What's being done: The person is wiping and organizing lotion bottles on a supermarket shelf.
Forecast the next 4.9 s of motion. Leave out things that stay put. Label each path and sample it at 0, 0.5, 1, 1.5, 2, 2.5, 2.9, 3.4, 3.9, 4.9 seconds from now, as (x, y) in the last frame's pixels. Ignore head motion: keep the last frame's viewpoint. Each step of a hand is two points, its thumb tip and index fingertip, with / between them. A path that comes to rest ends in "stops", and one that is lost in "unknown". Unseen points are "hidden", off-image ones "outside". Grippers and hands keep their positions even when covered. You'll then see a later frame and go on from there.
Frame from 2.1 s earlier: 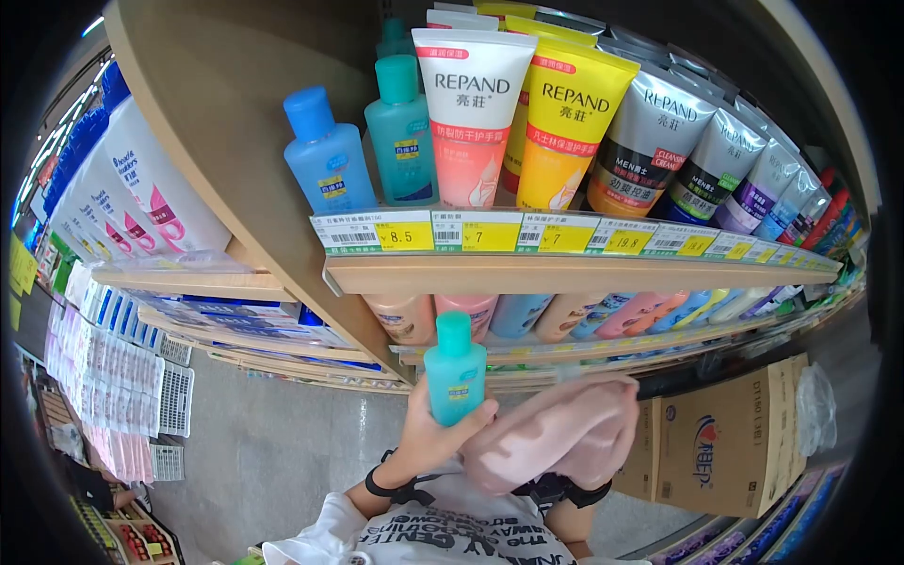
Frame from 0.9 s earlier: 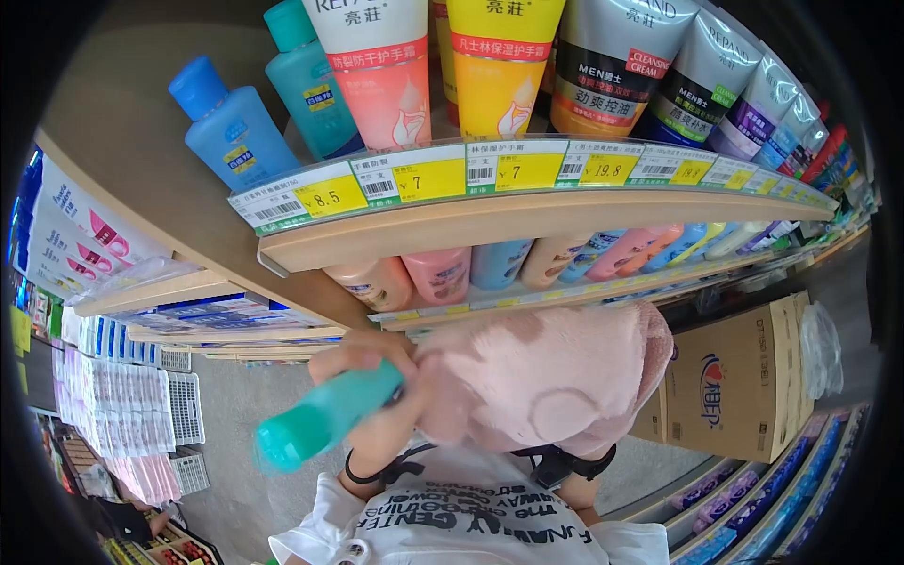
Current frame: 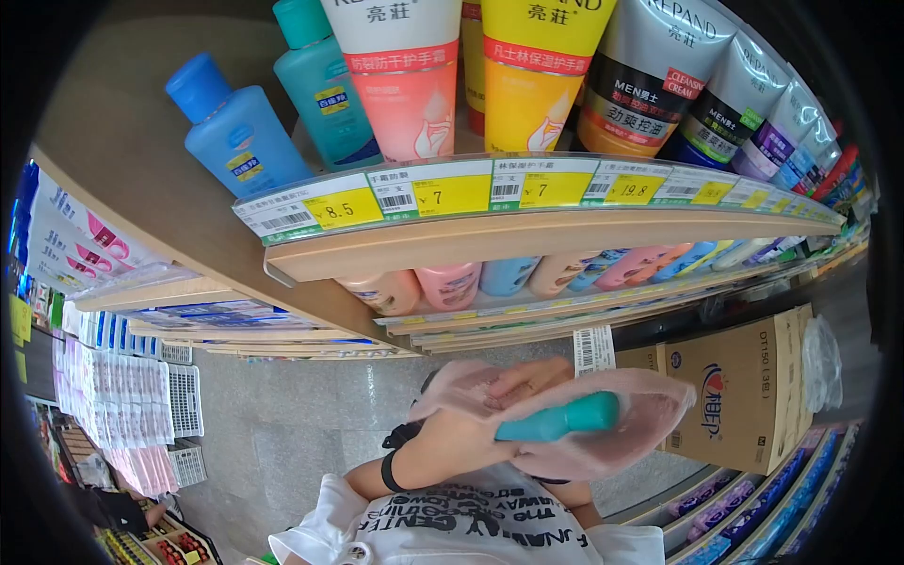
teal lotion bottle: (557, 420) (532, 437) (534, 431) (542, 405) (537, 415) (528, 430) (549, 413) (506, 449) (492, 444) (487, 442)
pink cloth: (579, 420) (574, 403) (580, 406) (573, 379) (568, 384) (556, 413) (564, 382) (523, 432) (511, 427) (519, 419)
left hand: (522, 424)/(540, 386) (534, 434)/(536, 414) (513, 441)/(527, 406) (523, 425)/(549, 393) (521, 433)/(541, 389) (531, 454)/(540, 392) (518, 442)/(494, 424) (508, 469)/(525, 437) (495, 462)/(508, 429) (500, 452)/(493, 439)
right hand: (538, 413)/(547, 379) (527, 408)/(541, 374) (522, 411)/(537, 374) (546, 372)/(580, 339) (574, 354)/(608, 332) (539, 432)/(545, 388) (590, 390)/(562, 359) (523, 467)/(501, 418) (515, 471)/(476, 409) (460, 452)/(473, 400)

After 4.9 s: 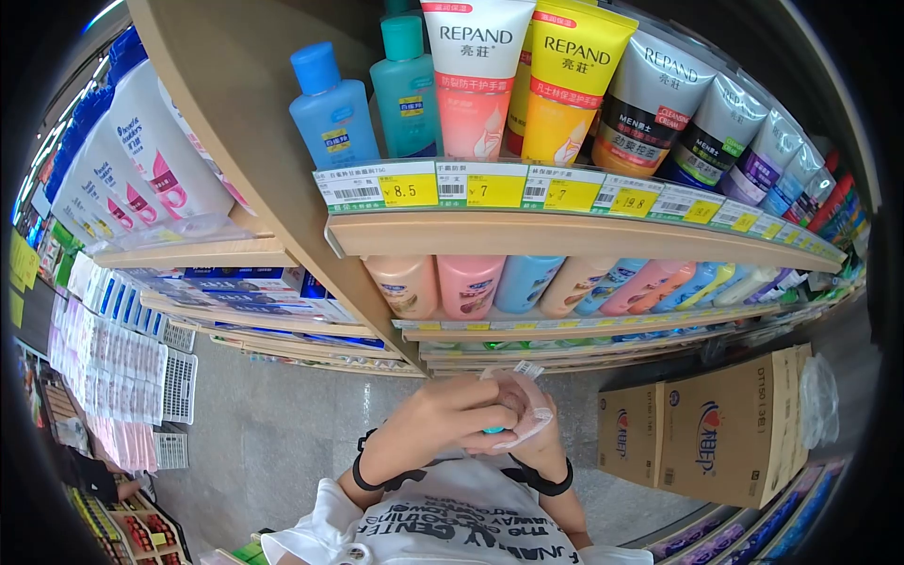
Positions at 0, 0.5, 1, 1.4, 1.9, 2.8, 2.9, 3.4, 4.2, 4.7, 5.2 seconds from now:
teal lotion bottle: (494, 427) (477, 430) (499, 421) (486, 406) (494, 386) (460, 355) (473, 371) (473, 369) (425, 376) (434, 369) (440, 337)
pink cloth: (525, 410) (508, 393) (559, 382) (538, 372) (560, 364) (467, 335) (483, 346) (494, 330) (507, 320) (462, 302) (386, 343)
left hand: (507, 436)/(503, 420) (480, 434)/(468, 430) (481, 431)/(480, 406) (499, 424)/(490, 379) (481, 399)/(461, 354) (422, 391)/(406, 340) (428, 398)/(416, 342) (461, 404)/(430, 340) (414, 389)/(408, 339) (419, 377)/(439, 327) (427, 350)/(438, 300)
right hand: (467, 438)/(485, 389) (518, 410)/(492, 397) (566, 395)/(574, 373) (520, 402)/(531, 372) (536, 380)/(535, 336) (406, 360)/(420, 348) (408, 360)/(417, 355) (467, 341)/(467, 287) (512, 330)/(510, 306) (441, 329)/(468, 292) (414, 365)/(409, 279)

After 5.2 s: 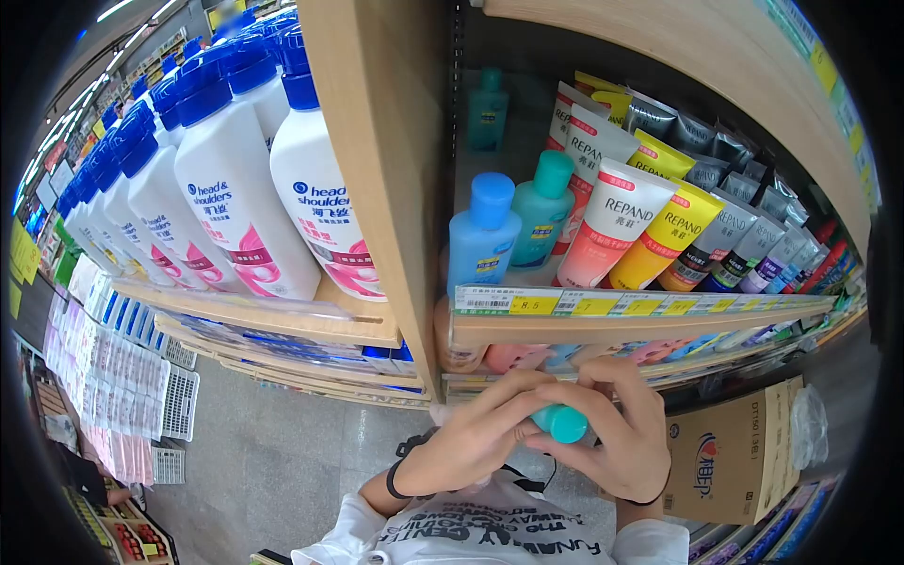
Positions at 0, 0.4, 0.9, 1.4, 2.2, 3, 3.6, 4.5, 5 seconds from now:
teal lotion bottle: (559, 420) (624, 398) (594, 261) (582, 243) (552, 245) stops
pink cloth: (525, 429) (484, 479) (495, 451) (505, 442) (509, 437) (508, 434) (509, 437) (547, 436) (553, 435)
white and pink REPAND tube: (612, 226) (612, 226) (612, 226) (612, 226) (612, 226) (612, 226) (613, 224) (622, 232) (625, 262)
left hand: (537, 424)/(555, 392) (543, 406)/(546, 365) (528, 345)/(527, 297) (523, 330)/(538, 285) (524, 329)/(531, 281) (512, 324)/(522, 282) (521, 331)/(537, 293) (575, 343)/(607, 295) (571, 341)/(614, 296)
right hand: (541, 441)/(555, 387) (627, 417)/(684, 361) (630, 285)/(660, 199) (625, 262)/(640, 193) (580, 251)/(596, 193) (590, 248)/(588, 200) (634, 231)/(624, 180) (657, 224)/(675, 197) (679, 250)/(685, 236)

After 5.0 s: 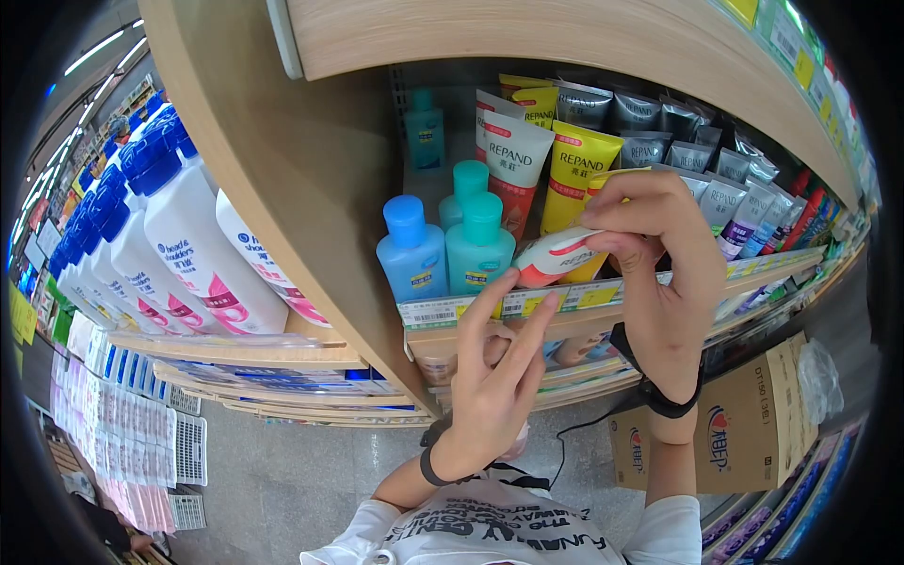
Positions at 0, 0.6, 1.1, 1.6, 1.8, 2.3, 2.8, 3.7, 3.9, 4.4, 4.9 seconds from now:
pink cloth: (514, 435) (532, 410) (482, 474) (475, 484) (561, 433) (523, 396) (538, 417) (595, 412) (595, 416) (579, 443) (584, 415)
white and pink REPAND tube: (559, 256) (618, 388) (511, 419) (502, 422) (489, 417) (489, 437) (533, 427) (549, 447) (536, 461) (494, 425) (484, 421)
left hand: (525, 341)/(553, 292) (561, 410)/(546, 335) (515, 447)/(503, 386) (499, 438)/(469, 357) (479, 424)/(452, 349) (525, 436)/(512, 385) (536, 462)/(542, 408) (541, 468)/(526, 394) (529, 502)/(532, 423) (517, 453)/(503, 401) (453, 421)/(489, 371)
right hand: (602, 236)/(602, 220) (668, 466)/(688, 452) (566, 490)/(569, 433) (513, 454)/(512, 426) (563, 431)/(569, 425) (492, 471)/(502, 449) (525, 414)/(547, 380) (623, 404)/(619, 399) (656, 403)/(643, 404) (639, 434)/(621, 458) (603, 406)/(593, 401)

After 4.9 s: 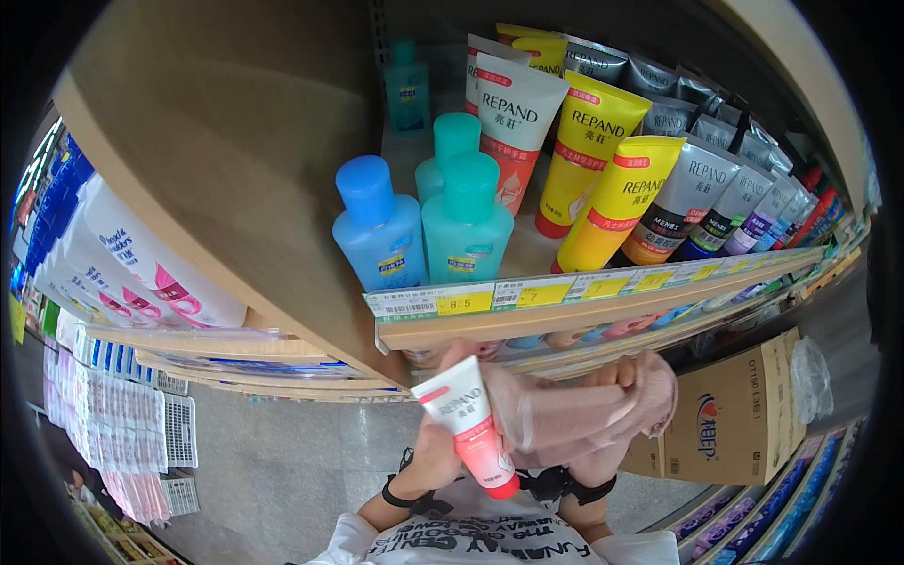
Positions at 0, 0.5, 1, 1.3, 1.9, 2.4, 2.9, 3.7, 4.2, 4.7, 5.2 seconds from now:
pink cloth: (582, 417) (516, 454) (525, 451) (499, 470) (514, 482) (534, 451) (518, 420) (564, 420) (527, 467) (537, 467) (512, 479)
white and pink REPAND tube: (470, 427) (461, 420) (497, 470) (473, 486) (493, 480) (484, 472) (515, 492) (482, 454) (497, 464) stops
left hand: (435, 428)/(477, 365) (439, 435)/(472, 365) (507, 489)/(510, 415) (491, 501)/(481, 447) (517, 496)/(526, 464) (509, 479)/(486, 459) (552, 525)/(561, 531) (517, 475)/(502, 456) (523, 477)/(539, 445) (519, 457)/(542, 439) (495, 478)/(525, 462)
right hand: (604, 409)/(592, 401) (471, 485)/(470, 444) (486, 445)/(502, 369) (453, 465)/(443, 401) (465, 459)/(455, 408) (475, 468)/(485, 422) (490, 412)/(480, 393) (533, 404)/(544, 382) (473, 435)/(479, 418) (497, 438)/(501, 425) (468, 457)/(472, 430)

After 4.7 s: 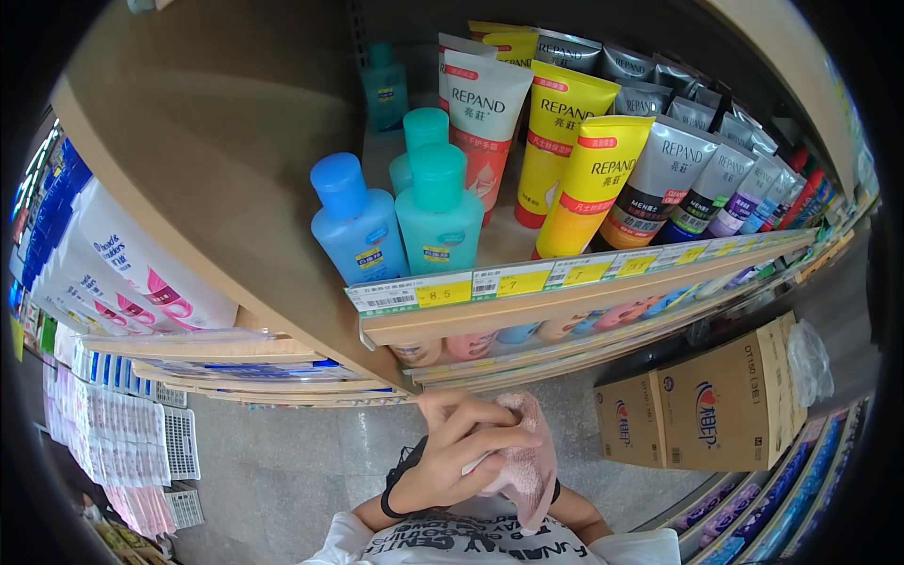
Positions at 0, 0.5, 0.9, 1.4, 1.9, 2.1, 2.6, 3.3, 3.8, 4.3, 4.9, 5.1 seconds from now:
pink cloth: (528, 459) (506, 473) (537, 452) (538, 433) (580, 418) (635, 424) (671, 423) (723, 410) (712, 440) (740, 413) (733, 425) (722, 418)
white and pink REPAND tube: (480, 459) (483, 463) (486, 466) (489, 470) (606, 482) (652, 489) (705, 476) (732, 441) (731, 426) (730, 415) (714, 431) (708, 426)
left hand: (509, 449)/(531, 430) (482, 469)/(514, 453) (490, 479)/(513, 465) (503, 489)/(504, 482) (616, 504)/(626, 483) (654, 498)/(674, 484) (708, 488)/(719, 475) (734, 442)/(731, 433) (705, 433)/(699, 414) (714, 435)/(722, 414) (704, 445)/(701, 423) (708, 438)/(704, 413)
right hand: (487, 431)/(489, 417) (460, 452)/(463, 424) (478, 465)/(471, 420) (480, 436)/(498, 400) (556, 433)/(558, 393) (606, 426)/(609, 408) (659, 414)/(652, 413) (699, 409)/(700, 383) (703, 444)/(707, 420) (733, 398)/(727, 385) (749, 399)/(751, 386) (734, 398)/(741, 375)

